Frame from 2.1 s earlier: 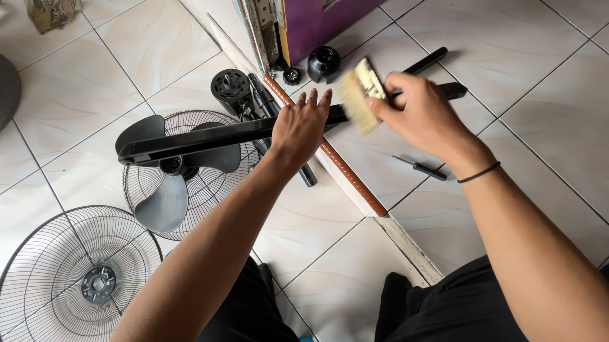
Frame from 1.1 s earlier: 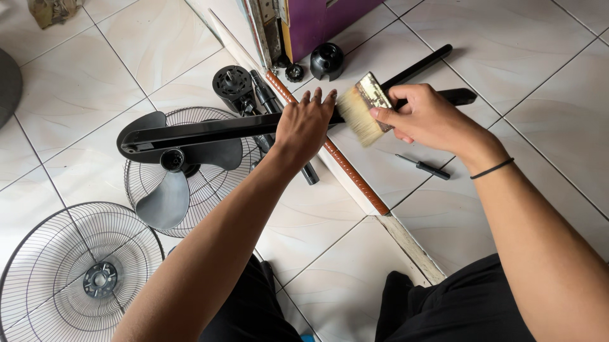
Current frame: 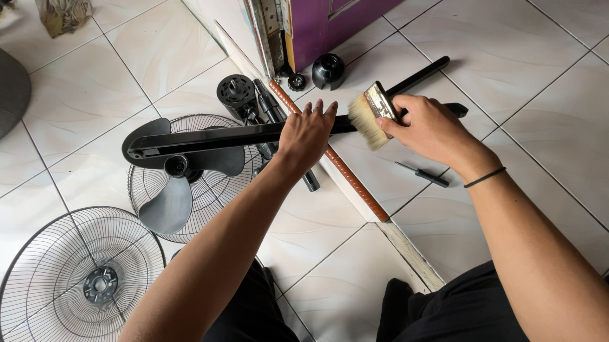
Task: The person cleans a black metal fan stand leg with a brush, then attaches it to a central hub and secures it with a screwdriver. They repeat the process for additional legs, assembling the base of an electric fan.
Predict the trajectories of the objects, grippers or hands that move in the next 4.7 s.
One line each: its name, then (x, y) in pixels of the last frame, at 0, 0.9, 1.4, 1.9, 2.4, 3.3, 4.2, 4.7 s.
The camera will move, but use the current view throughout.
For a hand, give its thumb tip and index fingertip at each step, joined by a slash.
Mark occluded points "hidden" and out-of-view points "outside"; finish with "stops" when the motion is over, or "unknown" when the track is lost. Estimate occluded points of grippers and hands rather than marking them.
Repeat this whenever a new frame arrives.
wide brush with pale bristles: (374, 115) (393, 99) (393, 100) (383, 110) (374, 106) (395, 111) (447, 125) (412, 91)
black metal fan stand leg: (299, 130) (298, 131) (298, 131) (300, 130) (298, 128) (308, 126) (311, 126) (306, 125)
left hand: (315, 126)/(333, 99) (311, 124)/(330, 99) (309, 125)/(332, 98) (311, 124)/(335, 96) (308, 127)/(329, 102) (315, 122)/(335, 98) (320, 120)/(334, 102) (309, 122)/(321, 108)
right hand: (380, 122)/(401, 132) (390, 104)/(408, 108) (391, 105)/(409, 110) (390, 114)/(405, 116) (383, 114)/(397, 120) (405, 115)/(422, 126) (488, 137)/(484, 142) (411, 103)/(426, 113)

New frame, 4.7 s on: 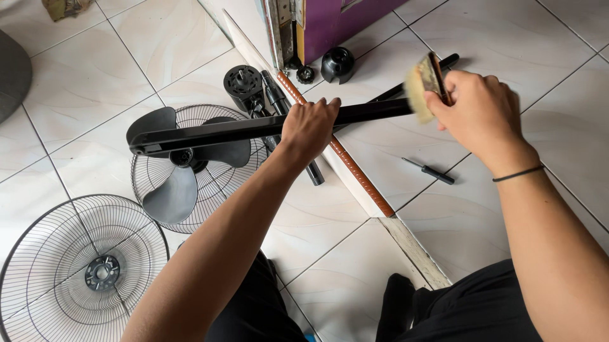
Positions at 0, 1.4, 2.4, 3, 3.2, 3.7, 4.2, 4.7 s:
wide brush with pale bristles: (426, 87) (409, 92) (330, 91) (385, 35) (442, 16) (544, 49) (510, 44) (491, 88)
black metal fan stand leg: (314, 120) (330, 119) (363, 143) (391, 141) (401, 150) (403, 125) (385, 99) (367, 75)
left hand: (317, 116)/(330, 102) (323, 118)/(356, 90) (400, 172)/(409, 163) (391, 160)/(399, 146) (397, 148)/(439, 126) (383, 172)/(370, 117) (349, 121)/(359, 87) (339, 98)/(336, 77)
right hand: (425, 99)/(440, 110) (403, 99)/(419, 92) (339, 101)/(327, 109) (390, 47)/(369, 53) (451, 22)/(427, 25) (542, 53)/(506, 59) (516, 44)/(492, 50) (497, 95)/(481, 97)

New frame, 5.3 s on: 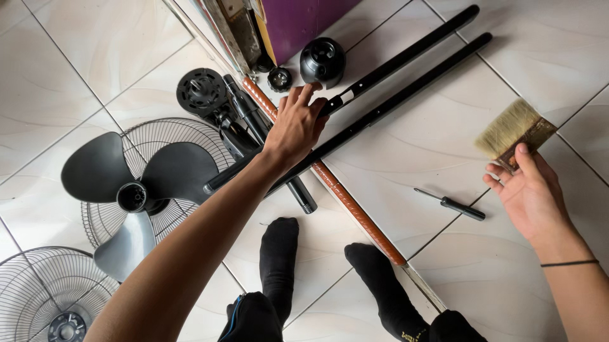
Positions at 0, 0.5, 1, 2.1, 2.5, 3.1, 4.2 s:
wide brush with pale bristles: (516, 133) (509, 184) (545, 273) (534, 273) stops
black metal fan stand leg: (344, 98) (343, 106) (347, 111) (348, 109) (348, 110) (349, 108) (343, 159)
black metal fan stand leg: (372, 118) (372, 118) (372, 118) (372, 118) (372, 118) (374, 135) (342, 155)
black-handled screwdriver: (451, 203) (451, 203) (451, 203) (517, 244) (507, 238) stops
left hand: (329, 117)/(324, 102) (324, 126)/(323, 112) (331, 134)/(327, 107) (322, 134)/(320, 108) (317, 139)/(317, 118) (294, 141)/(285, 136) (297, 165)/(294, 148)
right hand: (522, 147)/(510, 151) (516, 200)/(521, 203) (521, 276)/(553, 286) (508, 220)/(536, 211) (390, 142)/(388, 116) (394, 134)/(387, 122) (359, 171)/(369, 166)

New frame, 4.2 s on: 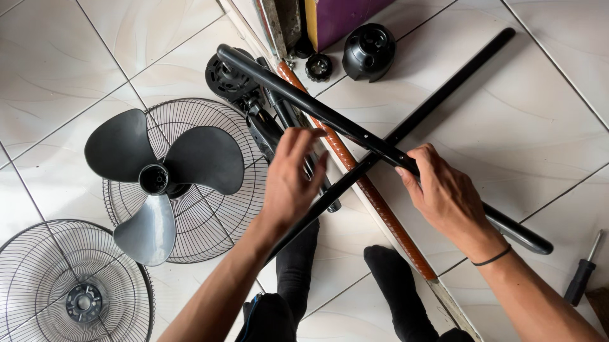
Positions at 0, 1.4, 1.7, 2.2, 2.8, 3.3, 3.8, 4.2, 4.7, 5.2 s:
black metal fan stand leg: (380, 152) (379, 149) (376, 150) (377, 150) (375, 148) (375, 145) (374, 149) (385, 152) (404, 147) (414, 135)
black metal fan stand leg: (380, 147) (379, 148) (376, 150) (377, 150) (375, 149) (377, 146) (375, 147) (385, 149) (403, 145) (411, 132)
black dome-shaped hub: (368, 52) (368, 52) (368, 52) (368, 52) (368, 52) (366, 47) (427, 95) (441, 110) (438, 117) (429, 127)
left hand: (325, 158)/(322, 137) (360, 184)/(366, 139) (362, 187)/(367, 143) (362, 186)/(365, 143) (363, 183)/(367, 138) (370, 182)/(370, 132) (349, 193)/(350, 136) (360, 198)/(358, 139) (385, 198)/(383, 131) (391, 188)/(376, 122)
right hand: (399, 169)/(412, 164) (396, 170)/(408, 160) (394, 173)/(407, 162) (395, 174)/(406, 159) (372, 92)/(380, 54) (365, 78)/(385, 20) (419, 124)/(455, 57) (427, 138)/(459, 61) (424, 145)/(448, 76) (412, 153)/(429, 90)

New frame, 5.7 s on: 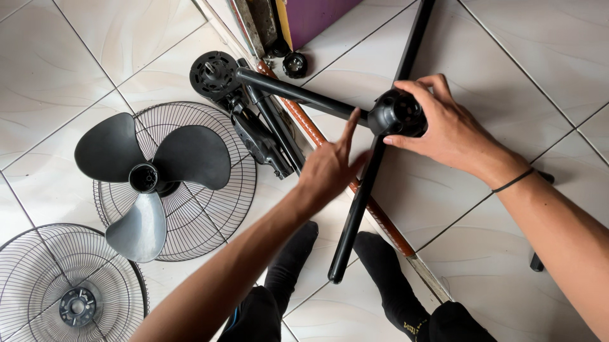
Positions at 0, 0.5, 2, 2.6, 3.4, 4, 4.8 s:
black metal fan stand leg: (386, 128) (386, 128) (386, 128) (368, 127) stops
black metal fan stand leg: (386, 124) (384, 123) (378, 123) (367, 125) stops
black dome-shaped hub: (397, 115) (400, 109) (383, 122) (368, 122) (360, 120) (364, 124) (364, 124)
small black round knob: (295, 65) (295, 65) (295, 65) (295, 65) (295, 65) (295, 65) (314, 71)
left hand: (368, 156)/(348, 110) (352, 117)/(345, 98) (372, 141)/(371, 94) (360, 144)/(359, 92) (355, 148)/(355, 92) (297, 100)/(283, 65) (321, 81)/(298, 55)
right hand: (389, 144)/(400, 85) (391, 139)/(402, 80) (378, 147)/(387, 99) (364, 145)/(376, 92) (354, 132)/(371, 86) (340, 97)/(341, 73) (341, 108)/(341, 86)

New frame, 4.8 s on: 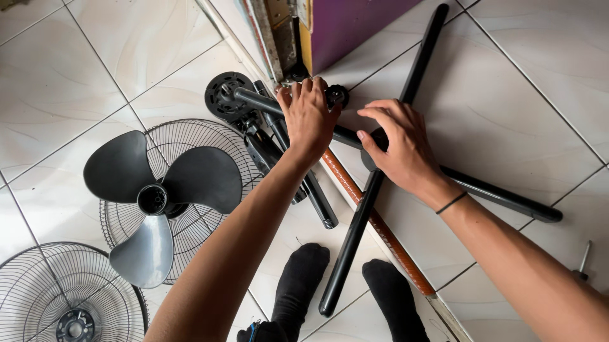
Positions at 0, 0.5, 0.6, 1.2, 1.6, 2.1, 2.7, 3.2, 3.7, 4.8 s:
black-handled screwdriver: (581, 272) (581, 272) (581, 272) (587, 271) (569, 199) (484, 101) (490, 116) (495, 117) (462, 108) (453, 109)
small black round knob: (336, 97) (364, 104) (373, 105) stops
small metal screw: hidden hidden hidden hidden hidden hidden hidden hidden (390, 79) (402, 83)
left hand: (340, 104)/(318, 78) (358, 115)/(346, 92) (361, 113)/(349, 90) (357, 104)/(354, 94) (353, 99)/(355, 99) (361, 89)/(357, 96) (363, 98)/(359, 92) (359, 98)/(360, 98) (384, 75)/(384, 78) (397, 77)/(399, 90)
right hand: (362, 135)/(363, 113) (526, 174)/(540, 165) (557, 219)/(584, 217) (558, 265)/(576, 264) (490, 197)/(505, 194) (451, 80)/(445, 109) (471, 87)/(459, 129) (484, 86)/(462, 129) (425, 110)/(434, 70) (427, 120)/(415, 88)

